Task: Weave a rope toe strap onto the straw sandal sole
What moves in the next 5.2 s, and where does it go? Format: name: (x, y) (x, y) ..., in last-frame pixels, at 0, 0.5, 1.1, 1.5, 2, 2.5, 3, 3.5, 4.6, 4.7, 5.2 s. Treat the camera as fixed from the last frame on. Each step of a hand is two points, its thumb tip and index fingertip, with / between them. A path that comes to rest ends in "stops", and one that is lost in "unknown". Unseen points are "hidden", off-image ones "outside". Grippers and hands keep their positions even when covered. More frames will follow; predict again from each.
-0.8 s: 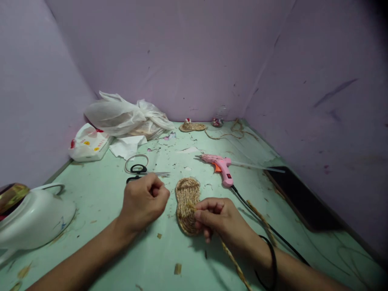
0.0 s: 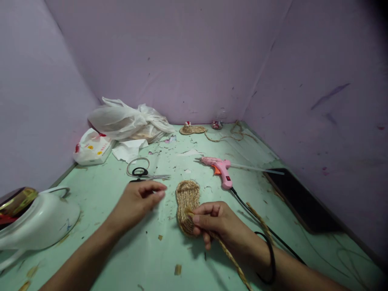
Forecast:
braided straw rope: (236, 266) (233, 271) (234, 269) (233, 275) (239, 276) (233, 282) (232, 277) (226, 265) (231, 247) (231, 248) (262, 227)
black-handled scissors: (145, 176) (145, 176) (145, 176) (145, 176) (145, 176) (145, 176) (145, 176) (145, 176) (141, 170) (140, 171) (195, 213)
left hand: (162, 193)/(162, 190) (190, 225)/(187, 225) (190, 224)/(191, 212) (187, 226)/(195, 234) (189, 225)/(189, 230) (181, 227)/(193, 224) (176, 245)/(182, 250) (135, 176)/(138, 179) (140, 170)/(147, 169) (140, 172)/(151, 174) (184, 238)/(198, 207)
right hand: (191, 220)/(193, 223) (190, 231)/(191, 235) (192, 222)/(196, 234) (187, 228)/(195, 242) (188, 225)/(192, 238) (185, 219)/(193, 236) (184, 245)/(195, 253) (189, 214)/(198, 227) (204, 190)/(202, 200) (203, 191)/(202, 201) (203, 195)/(205, 213)

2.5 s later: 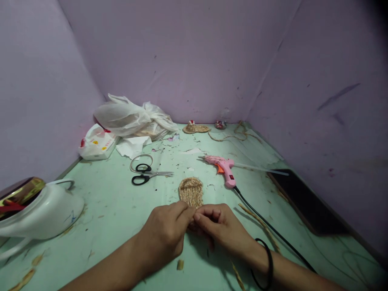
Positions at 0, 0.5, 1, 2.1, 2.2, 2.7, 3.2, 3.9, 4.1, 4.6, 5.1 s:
braided straw rope: (238, 276) (236, 272) (230, 261) (236, 242) (235, 244) (268, 223) (265, 224) (266, 231) (266, 231) (264, 227) (262, 225)
black-handled scissors: (149, 174) (149, 174) (149, 174) (146, 165) (145, 166) (198, 209) (200, 211) (197, 219) stops
left hand: (185, 222)/(197, 220) (180, 239)/(186, 244) (140, 171)/(142, 174) (146, 164)/(152, 164) (146, 166)/(155, 169) (188, 232)/(202, 203) (191, 236)/(202, 227) (187, 246)/(201, 234) (192, 245)/(200, 240) (194, 245)/(197, 247) (193, 249)/(200, 249)
right hand: (189, 214)/(197, 231) (188, 239)/(198, 247) (193, 210)/(201, 223) (209, 186)/(206, 196) (208, 187)/(206, 198) (208, 191)/(209, 209) (204, 201)/(206, 214) (204, 214)/(202, 225) (203, 214)/(202, 225) (204, 210)/(204, 225) (206, 210)/(208, 226)

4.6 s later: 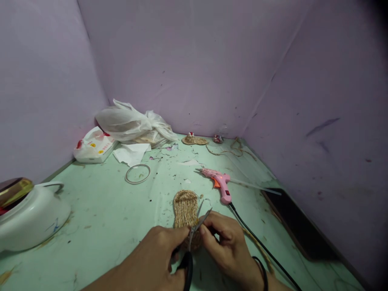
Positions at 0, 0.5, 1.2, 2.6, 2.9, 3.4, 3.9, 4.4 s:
braided straw rope: (261, 249) (259, 247) (234, 280) (251, 241) (265, 249) stops
black-handled scissors: (191, 236) (191, 236) (144, 178) (111, 185) stops
thin roll of white tape: (138, 174) (138, 174) (138, 174) (149, 173) (179, 197) (185, 208) (174, 213) (176, 211)
left hand: (189, 266)/(191, 268) (188, 270)/(195, 271) (141, 192)/(144, 187) (143, 183)/(146, 186) (166, 210)/(168, 217) (173, 222)/(174, 230) (179, 231)/(173, 245) (180, 231)/(173, 245)
right hand: (201, 227)/(200, 244) (203, 227)/(204, 245) (198, 212)/(201, 227) (192, 218)/(197, 236) (206, 216)/(201, 223) (203, 228)/(194, 230) (197, 245)/(189, 250) (200, 239)/(194, 245)

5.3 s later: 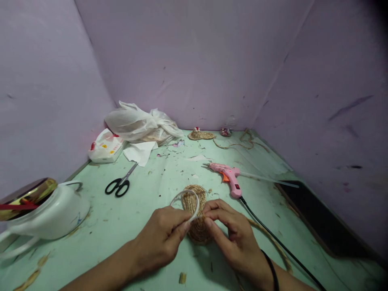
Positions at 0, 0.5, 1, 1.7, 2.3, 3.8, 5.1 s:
braided straw rope: (273, 242) (269, 242) (233, 278) (238, 278) (248, 284) (278, 245) (278, 245)
thin roll of white tape: (184, 206) (181, 211) (146, 174) stops
short strip of white tape: hidden (197, 220) (188, 219) (192, 218) (199, 223) (196, 225) (200, 216)
left hand: (189, 224)/(191, 237) (181, 213)/(180, 228) (154, 182)/(154, 184) (184, 216)/(188, 227) (197, 224)/(206, 223) (193, 224)/(199, 220) (195, 223)/(195, 240)
right hand: (207, 221)/(203, 228) (205, 222)/(207, 240) (200, 217)/(199, 231) (201, 207)/(201, 219) (200, 219)/(202, 234) (200, 231)/(202, 238) (199, 229)/(195, 232)

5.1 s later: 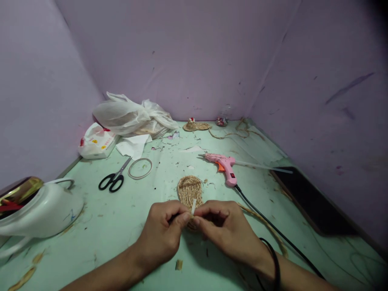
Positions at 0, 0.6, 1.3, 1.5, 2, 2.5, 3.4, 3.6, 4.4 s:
braided straw rope: (270, 230) (273, 232) (239, 280) (242, 279) (252, 279) (249, 287) (247, 279) (247, 272) (248, 273)
short strip of white tape: (194, 206) (193, 208) (193, 210) (194, 214) (195, 247) (193, 209) hidden hidden hidden
left hand: (188, 213)/(189, 229) (187, 197)/(181, 226) (191, 216)/(191, 230) (190, 219)/(188, 231) (184, 242)/(187, 256) (181, 204)/(184, 197) (191, 216)/(191, 219) (194, 221)/(198, 228) (180, 237)/(193, 232)
right hand: (192, 219)/(189, 222) (196, 216)/(193, 221) (194, 207)/(198, 222) (194, 209)/(202, 224) (198, 253)/(204, 262) (192, 210)/(195, 222) (191, 218)/(194, 225) (196, 224)/(199, 228) (196, 226)/(200, 237)

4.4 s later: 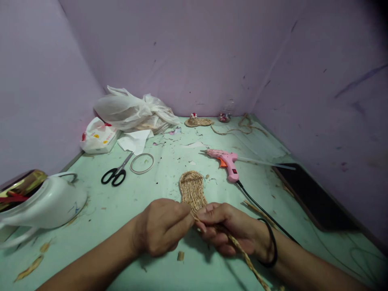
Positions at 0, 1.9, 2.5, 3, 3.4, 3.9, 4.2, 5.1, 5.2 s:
braided straw rope: (250, 265) (150, 257) stops
left hand: (183, 230)/(195, 225) (176, 193)/(176, 207) (176, 193)/(178, 190) (182, 202)/(187, 209) (179, 198)/(181, 209) (151, 170)/(145, 185) (175, 191)/(183, 184) (176, 194)/(173, 204) (162, 177)/(158, 192)
right hand: (198, 219)/(202, 230) (189, 228)/(188, 240) (200, 196)/(194, 198) (194, 213)/(183, 201) (195, 216)/(182, 196) (205, 191)/(206, 197) (200, 198)/(203, 206) (204, 192)/(204, 202) (205, 194)/(207, 203)

